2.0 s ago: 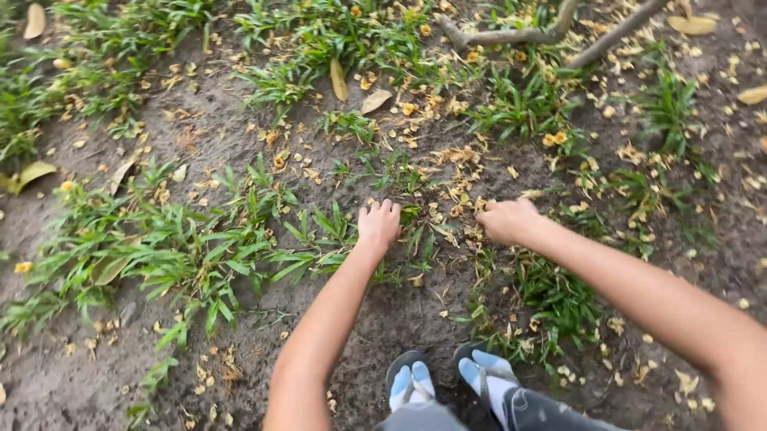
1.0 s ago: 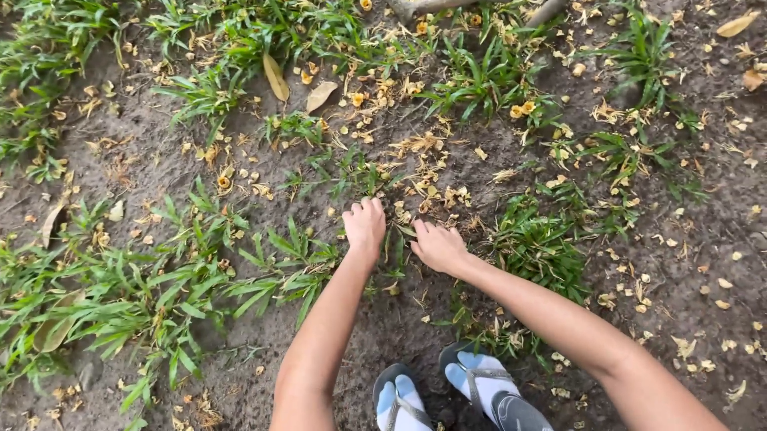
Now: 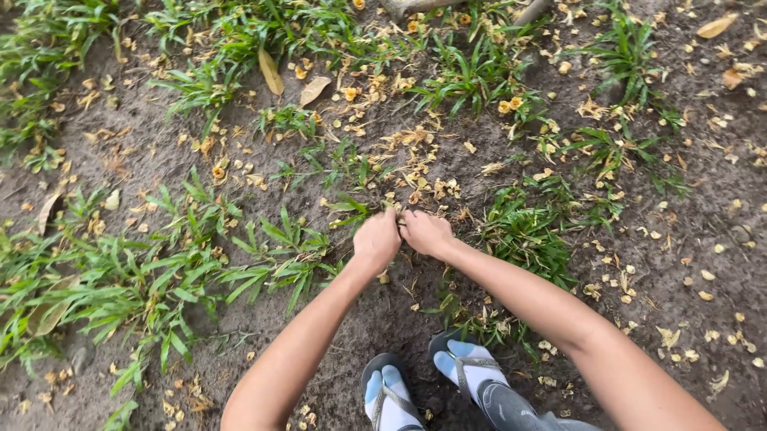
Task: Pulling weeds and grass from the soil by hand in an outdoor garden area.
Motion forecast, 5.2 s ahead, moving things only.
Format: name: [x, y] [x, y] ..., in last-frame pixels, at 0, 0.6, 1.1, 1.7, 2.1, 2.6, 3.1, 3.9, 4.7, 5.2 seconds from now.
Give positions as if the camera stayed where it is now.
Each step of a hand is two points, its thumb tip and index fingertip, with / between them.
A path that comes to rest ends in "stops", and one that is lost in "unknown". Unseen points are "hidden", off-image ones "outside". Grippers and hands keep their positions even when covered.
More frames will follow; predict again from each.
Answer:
small grass sprig: [397, 220] [386, 235] [383, 233] [384, 230] [380, 226] [382, 228] [383, 227] [475, 213] hidden hidden
green grass tuft: [352, 211] hidden hidden [343, 205] [335, 206] [341, 211] [358, 217] [358, 217] [358, 217] [360, 230]
left hand: [401, 230]/[393, 225] [372, 205]/[371, 198] [370, 206]/[369, 198] [371, 217]/[373, 218] [359, 217]/[356, 217] [370, 222]/[360, 223] [370, 233]/[372, 230] [477, 217]/[474, 222] [364, 217]/[362, 203] [369, 226]/[364, 228]
right hand: [402, 230]/[406, 223] [397, 221]/[405, 220] [393, 221]/[401, 219] [390, 219]/[395, 223] [395, 221]/[392, 225] [392, 220]/[391, 231] [395, 231]/[392, 235] [490, 212]/[485, 213] [417, 224]/[407, 212] [399, 222]/[387, 220]

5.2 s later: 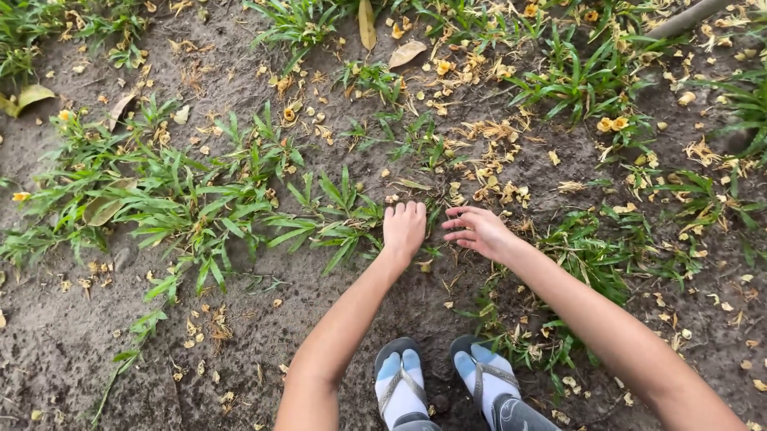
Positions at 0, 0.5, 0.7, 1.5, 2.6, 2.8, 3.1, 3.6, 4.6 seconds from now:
green grass tuft: [431, 218] [432, 216] [430, 213] [463, 226] [476, 236] [473, 234] [462, 227] [451, 226] [464, 224]
left hand: [423, 213]/[417, 212] [434, 223]/[434, 225] [435, 222]/[432, 224] [470, 239]/[459, 241] [432, 200]/[429, 202] [432, 200]/[428, 202] [432, 205]/[431, 208] [435, 213]/[431, 211] [463, 243]/[464, 247]
right hand: [460, 217]/[447, 211] [431, 205]/[433, 209] [428, 205]/[427, 209] [461, 216]/[456, 215] [463, 224]/[457, 228] [460, 223]/[455, 227] [457, 219]/[451, 221] [443, 215]/[439, 218] [443, 203]/[436, 206]

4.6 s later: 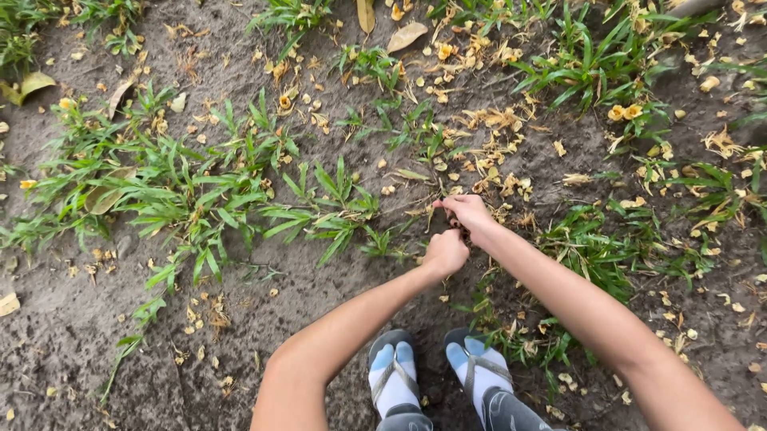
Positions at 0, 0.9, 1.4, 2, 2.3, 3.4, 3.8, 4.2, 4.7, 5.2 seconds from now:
green grass tuft: [459, 231] [560, 262] hidden hidden hidden hidden hidden hidden hidden hidden
left hand: [464, 244]/[465, 247] [568, 288]/[547, 242] [408, 232]/[411, 210] [339, 239]/[341, 227] [341, 241]/[344, 232] [362, 231]/[353, 224] [357, 233]/[357, 232] [367, 239]/[366, 242] stops
right hand: [444, 202]/[436, 205] [578, 261]/[565, 241] [441, 226]/[430, 216] [381, 221]/[366, 221] [377, 217]/[378, 217] [412, 245]/[419, 253] [398, 252]/[406, 261] [398, 238]/[404, 248] stops

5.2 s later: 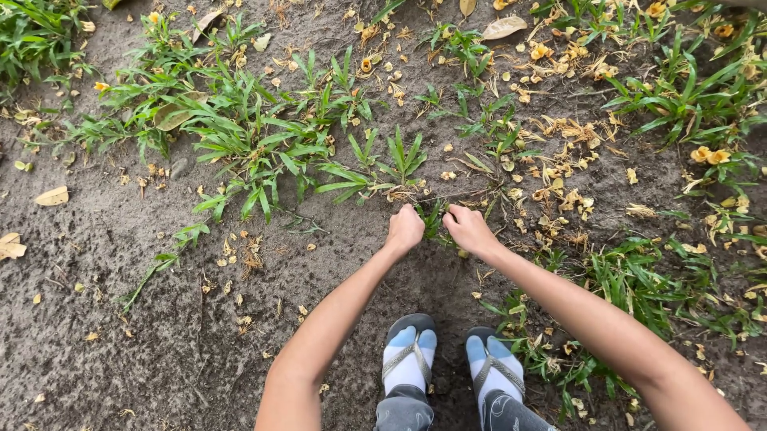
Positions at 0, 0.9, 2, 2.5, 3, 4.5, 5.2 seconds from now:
small leafy weed with roots: [433, 223] [424, 220] [487, 222] [484, 222] [478, 215] [481, 213] [489, 211]
left hand: [415, 215]/[416, 219] [383, 174]/[393, 182] [488, 234]/[491, 227] [480, 231]/[481, 233] [468, 219]/[475, 217] [475, 216]/[479, 220] [481, 213]/[485, 217]
right hand: [445, 219]/[447, 229] [495, 185]/[488, 194] [503, 234]/[495, 233] [501, 231]/[488, 226] [495, 221]/[480, 213] [485, 223]/[481, 209] [497, 221]/[487, 215]

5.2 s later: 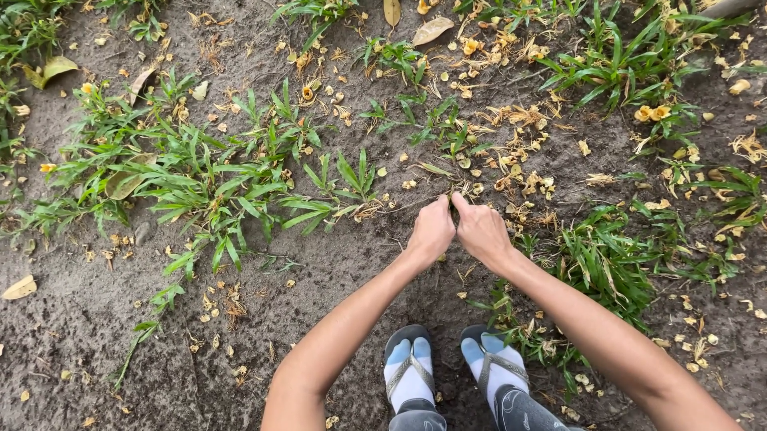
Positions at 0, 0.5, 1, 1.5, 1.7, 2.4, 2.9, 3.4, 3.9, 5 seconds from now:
small leafy weed with roots: [453, 211] [459, 222] [431, 182] [410, 182] [427, 188] [449, 197] [493, 192] [589, 242] hidden hidden
left hand: [448, 213]/[452, 216] [456, 232]/[458, 237] [421, 201]/[431, 201] [409, 196]/[417, 202] [425, 209]/[434, 216] [441, 216]/[447, 221] [485, 210]/[485, 209] [609, 254]/[562, 235] [507, 244]/[504, 220] [358, 241]/[355, 233]
right hand: [465, 218]/[454, 213] [473, 230]/[466, 228] [473, 203]/[468, 201] [457, 174]/[451, 178] [459, 170]/[452, 175] [467, 177]/[454, 179] [529, 196]/[519, 196] [659, 255]/[659, 228] [539, 230]/[531, 217] [368, 191]/[364, 191]

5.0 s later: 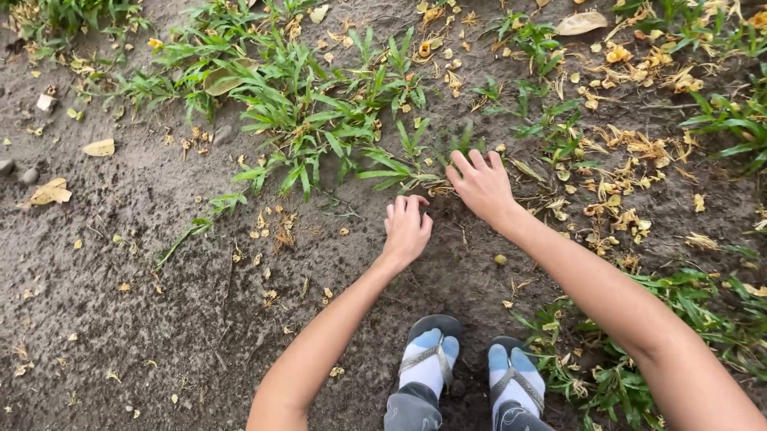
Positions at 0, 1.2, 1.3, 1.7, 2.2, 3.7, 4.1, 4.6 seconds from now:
broad-leaved grass clump: [410, 165] [438, 185] [439, 185] [441, 188] [452, 188] stops
left hand: [425, 217]/[425, 208] [424, 195]/[420, 195] [421, 197]/[423, 195] [420, 199]/[426, 193] [425, 189]/[416, 176] [427, 193]/[430, 190] stops
right hand: [456, 170]/[451, 169] [458, 191]/[464, 191] [458, 195]/[465, 199] [457, 197]/[458, 205] [462, 199]/[457, 206] stops

